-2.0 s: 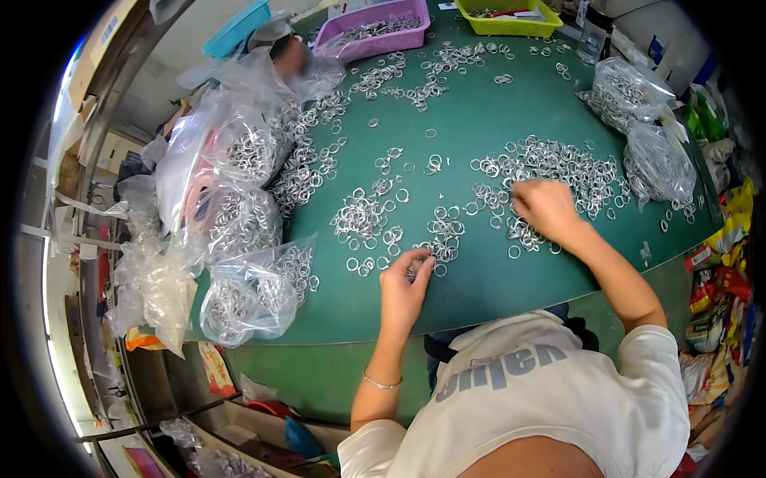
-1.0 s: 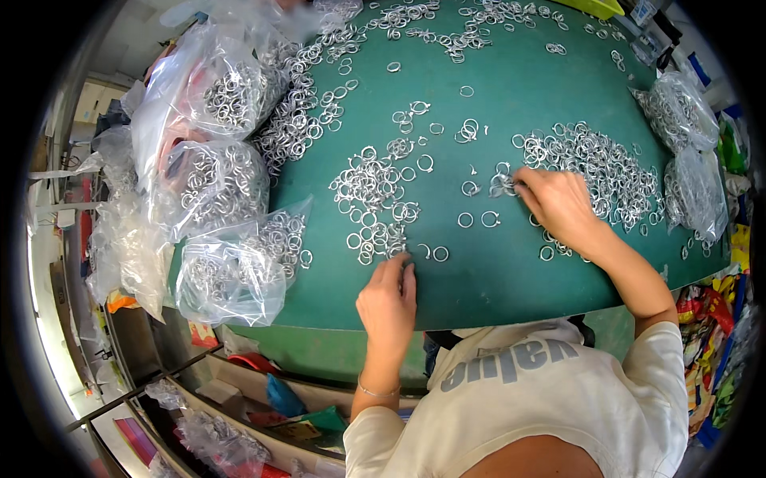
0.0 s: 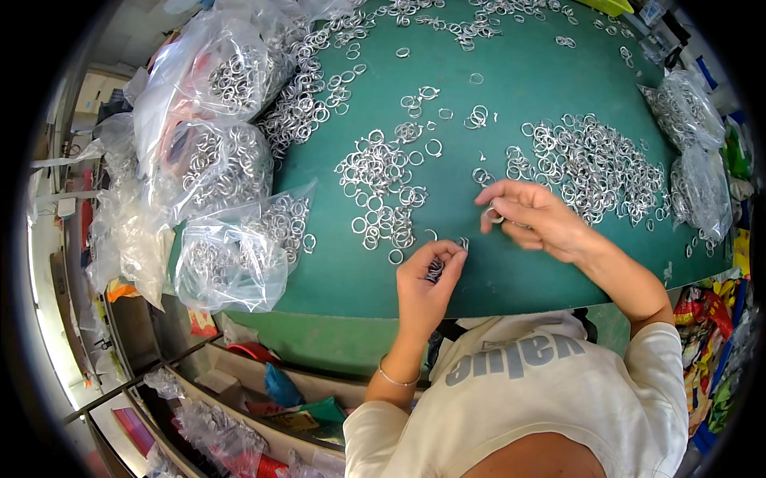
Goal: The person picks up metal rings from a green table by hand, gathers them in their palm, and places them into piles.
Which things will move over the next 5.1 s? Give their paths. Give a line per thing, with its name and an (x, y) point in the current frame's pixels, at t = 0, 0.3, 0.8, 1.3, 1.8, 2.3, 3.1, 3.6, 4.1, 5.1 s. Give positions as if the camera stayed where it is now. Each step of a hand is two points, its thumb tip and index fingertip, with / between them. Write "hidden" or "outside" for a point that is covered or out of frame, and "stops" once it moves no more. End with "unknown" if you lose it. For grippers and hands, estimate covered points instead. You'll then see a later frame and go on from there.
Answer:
bunch of silver metal rings: (436, 270) (451, 276) (458, 268) (431, 298) (392, 277) (386, 294) (393, 279) (393, 292) (403, 280) (403, 286)
small bunch of silver metal rings: (497, 216) (490, 243) (466, 257) hidden hidden hidden hidden hidden hidden hidden
left hand: (460, 253)/(458, 252) (451, 248)/(461, 234) (440, 238)/(466, 234) (462, 290)/(459, 276) (403, 263)/(393, 258) (367, 283)/(388, 269) (372, 257)/(379, 236) (377, 262)/(390, 268) (384, 251)/(399, 238) (384, 251)/(406, 240)
right hand: (498, 201)/(483, 209) (485, 223)/(466, 239) (481, 238)/(453, 240) (424, 220)/(428, 199) (402, 215)/(405, 204) (394, 215)/(387, 206) (381, 230)/(382, 224) (416, 194)/(410, 181) (363, 161)/(358, 151) (372, 173)/(374, 161)

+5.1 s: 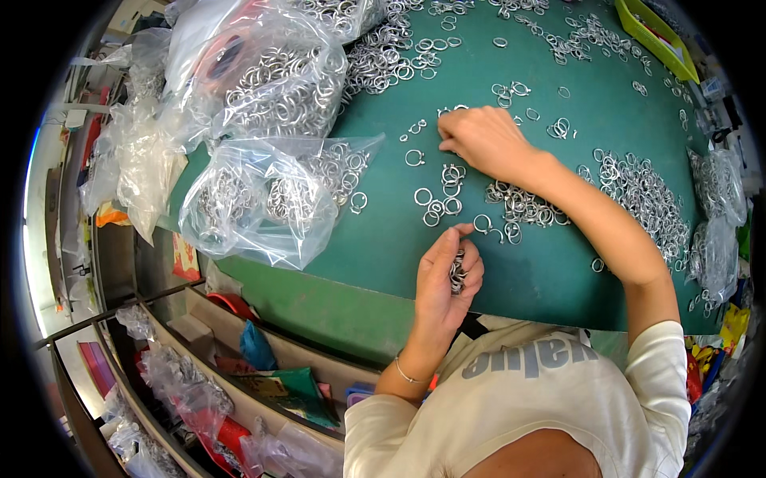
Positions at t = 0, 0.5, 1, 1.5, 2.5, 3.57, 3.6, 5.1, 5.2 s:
bunch of silver metal rings: (457, 271) (434, 240) (463, 240) (474, 262) (481, 275) (476, 281) (476, 281) (465, 267) (472, 273)
left hand: (446, 230)/(470, 225) (451, 226)/(440, 202) (460, 204)/(471, 193) (477, 221)/(496, 224) (473, 225)/(487, 268) (465, 238)/(482, 274) (466, 237)/(483, 273) (478, 241)/(486, 233) (488, 251)/(497, 247)
right hand: (446, 146)/(450, 135) (466, 148)/(466, 134) (487, 212)/(480, 206) (512, 165)/(501, 150) (489, 152)/(492, 139) (468, 158)/(478, 146) (471, 163)/(479, 150) (492, 151)/(497, 137) (463, 168)/(461, 150)

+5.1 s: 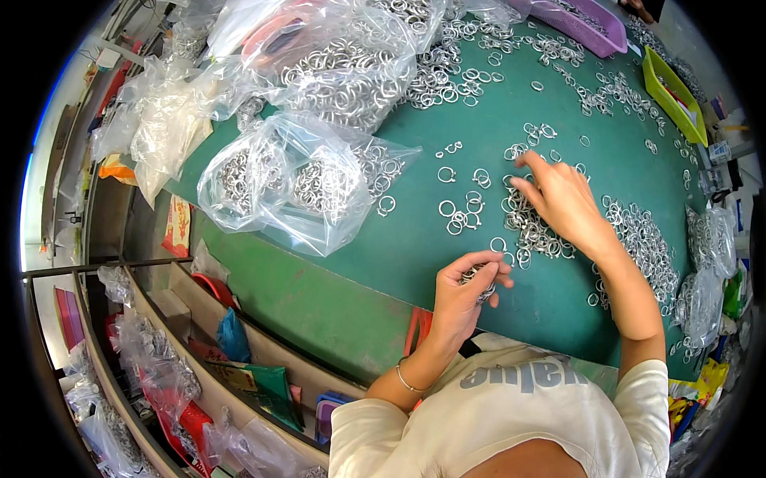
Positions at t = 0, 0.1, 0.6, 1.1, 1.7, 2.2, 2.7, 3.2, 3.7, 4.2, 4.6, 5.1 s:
bunch of silver metal rings: (478, 283) (483, 290) (486, 294) (480, 288) (462, 287) (475, 286) (483, 288) (495, 285) (489, 285) (491, 288) (489, 286) (484, 284)
handful of silver metal rings: hidden hidden hidden hidden hidden hidden hidden hidden (604, 176) (608, 173) (612, 169) (595, 147)
left hand: (493, 261)/(501, 255) (501, 271)/(509, 269) (515, 286)/(520, 293) (504, 278)/(514, 268) (480, 266)/(487, 259) (495, 268)/(501, 263) (505, 274)/(512, 268) (519, 274)/(524, 269) (511, 273)/(517, 268) (513, 275)/(519, 270) (512, 273)/(518, 267) (504, 272)/(510, 267)
right hand: (518, 182)/(523, 171) (491, 193)/(492, 176) (582, 183)/(582, 176) (532, 181)/(531, 182) (546, 228)/(544, 223) (553, 247)/(547, 244) (553, 164)/(552, 160) (532, 169)/(533, 159) (596, 171)/(595, 180) (543, 159)/(552, 154) (625, 136)/(615, 152) (576, 140)/(571, 147)

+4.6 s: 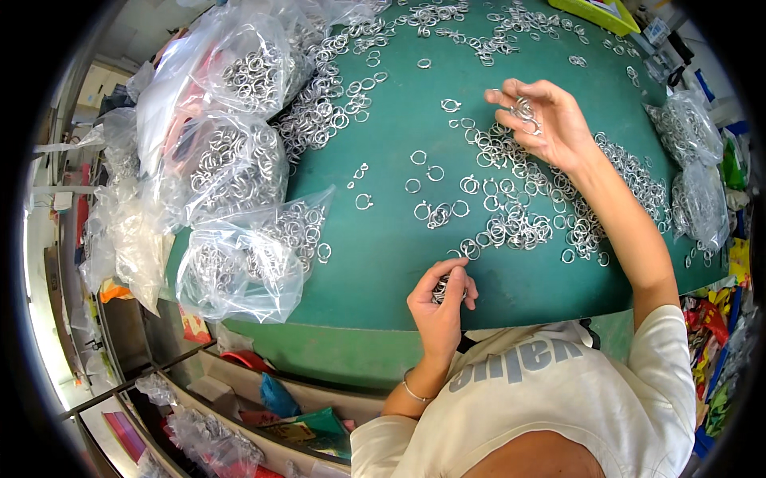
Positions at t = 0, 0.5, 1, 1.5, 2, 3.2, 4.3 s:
bunch of silver metal rings: (442, 290) (437, 290) (444, 289) (475, 289) (467, 279) (332, 332) (403, 335)
handful of silver metal rings: (525, 115) (502, 97) (553, 126) (546, 165) (534, 214) hidden (515, 269)
left hand: (460, 269)/(466, 260) (453, 270)/(459, 262) (459, 268)/(464, 258) (496, 280)/(483, 249) (492, 264)/(488, 242) (322, 302)/(327, 283) (398, 300)/(419, 294)
right hand: (524, 71)/(521, 93) (477, 101)/(478, 110) (532, 125)/(538, 128) (496, 188)/(491, 173) (505, 225)/(504, 220) (521, 198)/(525, 192) (480, 279)/(467, 263)

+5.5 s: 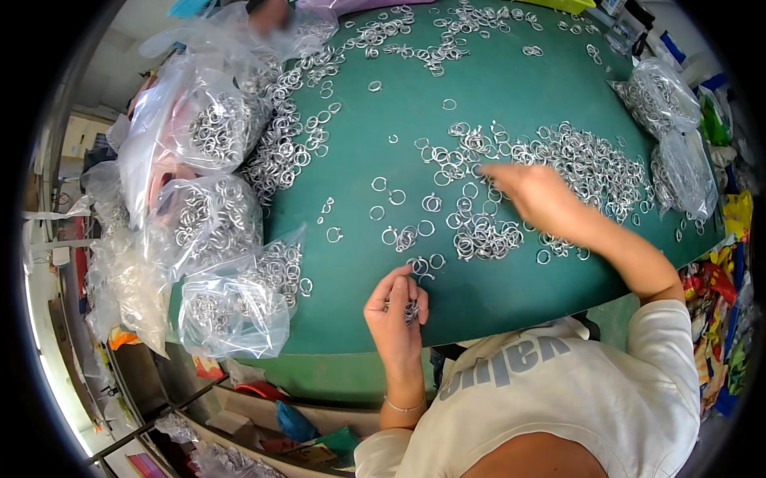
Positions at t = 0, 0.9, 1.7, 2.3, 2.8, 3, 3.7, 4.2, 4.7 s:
bunch of silver metal rings: (408, 311) (469, 295) (253, 357) (321, 303) (387, 250) (423, 263) (419, 255) (492, 293) (484, 301)
handful of silver metal rings: hidden (533, 253) hidden hidden hidden hidden hidden (567, 262) (577, 262)
left hand: (400, 278)/(410, 268) (495, 282)/(495, 271) (246, 331)/(244, 321) (459, 267)/(460, 248) (395, 233)/(392, 231) (432, 244)/(428, 235) (427, 240)/(420, 235) (521, 283)/(521, 284) (499, 274)/(507, 277)
right hand: (501, 185)/(484, 166) (502, 265)/(501, 260) (512, 260)/(506, 243) (523, 252)/(523, 226) (566, 195)/(564, 176) (516, 246)/(512, 228) (544, 209)/(537, 213) (542, 269)/(537, 260) (565, 241)/(557, 255)

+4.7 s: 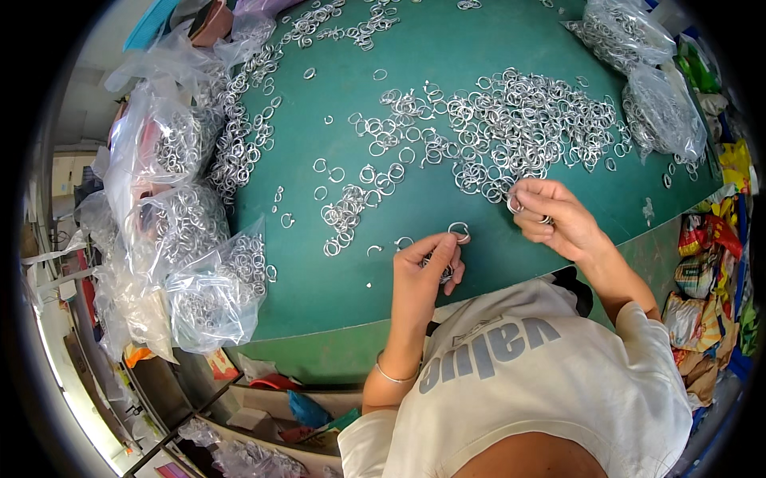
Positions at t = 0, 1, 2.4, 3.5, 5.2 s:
bunch of silver metal rings: (439, 268) (456, 272) (480, 234) (467, 231) (460, 227)
handful of silver metal rings: (539, 216) (515, 227) (485, 216) hidden hidden
left hand: (450, 237)/(464, 240) (451, 238)/(472, 238) (455, 207)/(471, 197) (435, 207)/(451, 197) (433, 204)/(446, 198)
right hand: (520, 195)/(515, 211) (504, 197)/(496, 212) (499, 210)/(484, 204) (497, 211)/(491, 194) (488, 197)/(486, 190)

